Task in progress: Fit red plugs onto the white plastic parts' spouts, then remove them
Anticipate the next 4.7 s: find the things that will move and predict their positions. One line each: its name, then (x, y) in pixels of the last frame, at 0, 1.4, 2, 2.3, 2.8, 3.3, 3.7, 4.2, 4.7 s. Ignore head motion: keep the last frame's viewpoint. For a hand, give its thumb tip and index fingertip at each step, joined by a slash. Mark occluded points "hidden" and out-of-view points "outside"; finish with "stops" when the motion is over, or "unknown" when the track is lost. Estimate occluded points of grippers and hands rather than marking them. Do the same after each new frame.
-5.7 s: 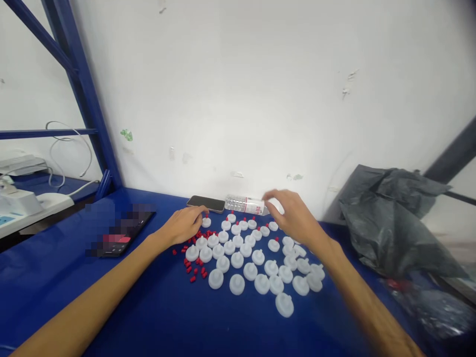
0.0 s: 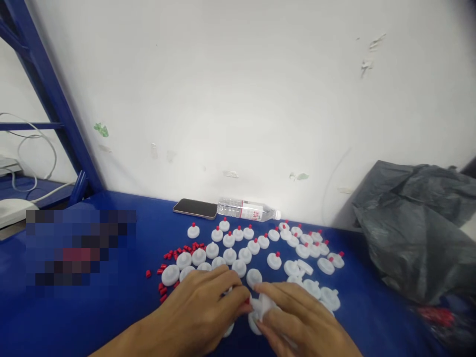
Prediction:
white plastic spouted part: (262, 307) (301, 251) hidden hidden hidden hidden hidden hidden hidden
white plastic spouted part: (292, 268) (292, 268) (292, 268) (290, 264) (282, 284) (267, 313) (266, 316) (263, 313) (258, 315)
small red plug: hidden hidden hidden hidden (189, 242) (205, 259) (223, 278) (249, 306) (264, 288)
left hand: (250, 303)/(252, 300) (191, 238)/(194, 246) (190, 238)/(199, 244) (192, 239)/(193, 245) (203, 236)/(205, 237) (240, 304)/(252, 307) (247, 317)/(259, 316) (249, 308)/(249, 309) (241, 311)/(246, 322)

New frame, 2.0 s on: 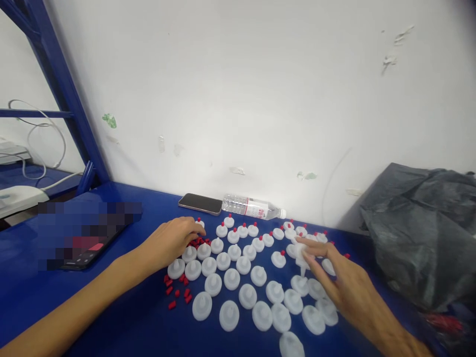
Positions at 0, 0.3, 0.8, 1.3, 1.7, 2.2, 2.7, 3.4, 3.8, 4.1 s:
white plastic spouted part: (302, 260) (300, 263) (293, 283) (279, 311) (276, 314) (272, 310) (266, 312) (300, 282) (281, 264) (274, 272)
small red plug: hidden hidden (195, 236) (211, 254) (229, 274) (256, 302) (270, 286) (286, 267) (280, 252) (280, 267)
left hand: (195, 233)/(203, 238) (197, 234)/(198, 239) (209, 231)/(211, 233) (248, 300)/(259, 304) (256, 314)/(267, 313) (255, 305)/(255, 305) (247, 307)/(253, 319) (198, 219)/(201, 223) (197, 229)/(201, 236) unknown
right hand: (309, 257)/(303, 256) (305, 266)/(295, 259) (287, 291)/(293, 275) (270, 320)/(275, 298) (266, 328)/(269, 304) unknown

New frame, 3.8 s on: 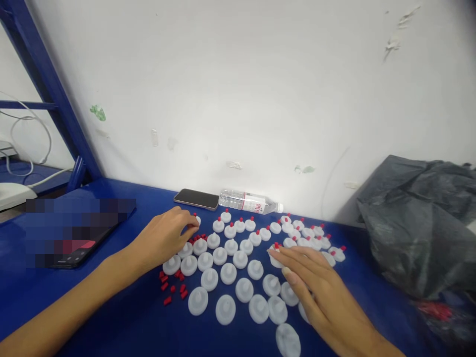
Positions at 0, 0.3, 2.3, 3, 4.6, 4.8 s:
white plastic spouted part: (277, 258) (271, 266) stops
white plastic spouted part: hidden hidden (281, 279) (272, 293) (289, 288) (319, 252)
small red plug: (277, 246) (276, 260) stops
small red plug: hidden hidden hidden hidden (270, 294) (307, 248)
right hand: (286, 271)/(269, 255) (294, 265)/(276, 257) (278, 286)/(274, 267) (268, 307)/(267, 284) (293, 292)/(276, 279) (310, 252)/(304, 246)

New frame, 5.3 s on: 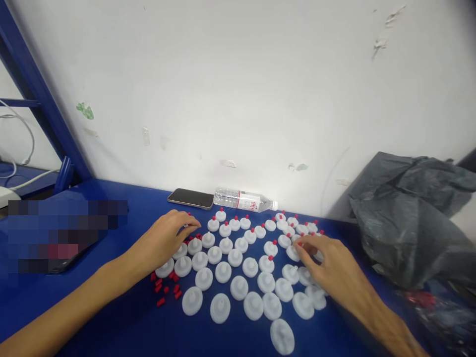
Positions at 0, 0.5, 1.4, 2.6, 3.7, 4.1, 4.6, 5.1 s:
white plastic spouted part: hidden hidden hidden (265, 269) (257, 291) (263, 286) (263, 302) (272, 272)
small red plug: hidden hidden hidden hidden hidden (244, 280) (246, 292) (259, 265)
left hand: (196, 225)/(200, 230) (201, 223)/(205, 231) (191, 237)/(203, 233) (187, 241)/(196, 245) (235, 288)/(259, 292) (242, 286)/(253, 274) (239, 294)/(249, 310) (220, 253)/(226, 262)
right hand: (298, 244)/(294, 247) (291, 265)/(275, 254) (268, 290)/(247, 267) (276, 291)/(259, 280) (264, 302)/(257, 298) (271, 300)/(260, 301) unknown

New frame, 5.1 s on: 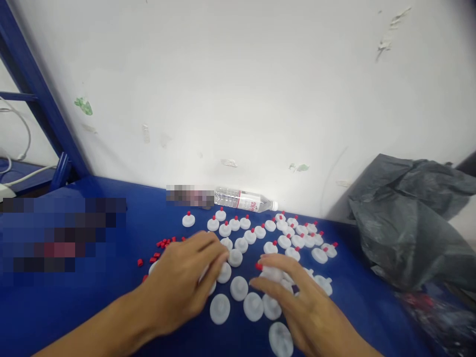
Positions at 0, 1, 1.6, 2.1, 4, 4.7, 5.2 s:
white plastic spouted part: hidden hidden (248, 247) (239, 260) (250, 242) hidden hidden
left hand: (220, 253)/(226, 262) (180, 237)/(181, 244) (186, 226)/(188, 229) (222, 260)/(234, 258) (169, 223)/(169, 230) (163, 242)/(164, 245) (166, 225)/(167, 229)
right hand: (289, 287)/(254, 275) (268, 276)/(248, 253) (258, 264)/(248, 245) (252, 279)/(236, 274) (260, 260)/(244, 238) (255, 264)/(240, 249) (253, 268)/(240, 254)

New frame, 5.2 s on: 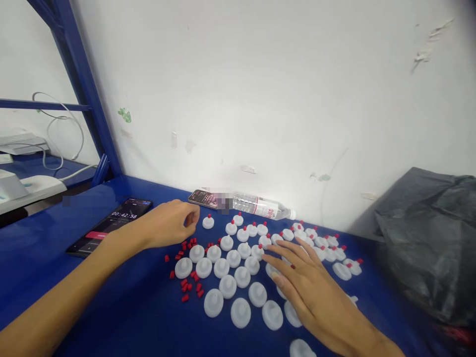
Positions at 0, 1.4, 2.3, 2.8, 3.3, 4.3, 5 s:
white plastic spouted part: (272, 269) (267, 276) (267, 286) (274, 270) (259, 267) hidden hidden
white plastic spouted part: hidden hidden hidden hidden hidden (248, 242) (258, 256)
left hand: (190, 225)/(191, 228) (246, 271)/(258, 275) (235, 283)/(254, 290) (216, 223)/(214, 235) unknown
right hand: (275, 275)/(260, 260) (274, 288)/(258, 283) (280, 307)/(260, 305) (286, 287)/(258, 267) (273, 285)/(253, 266) (245, 254)/(241, 240) (253, 259)/(245, 234)

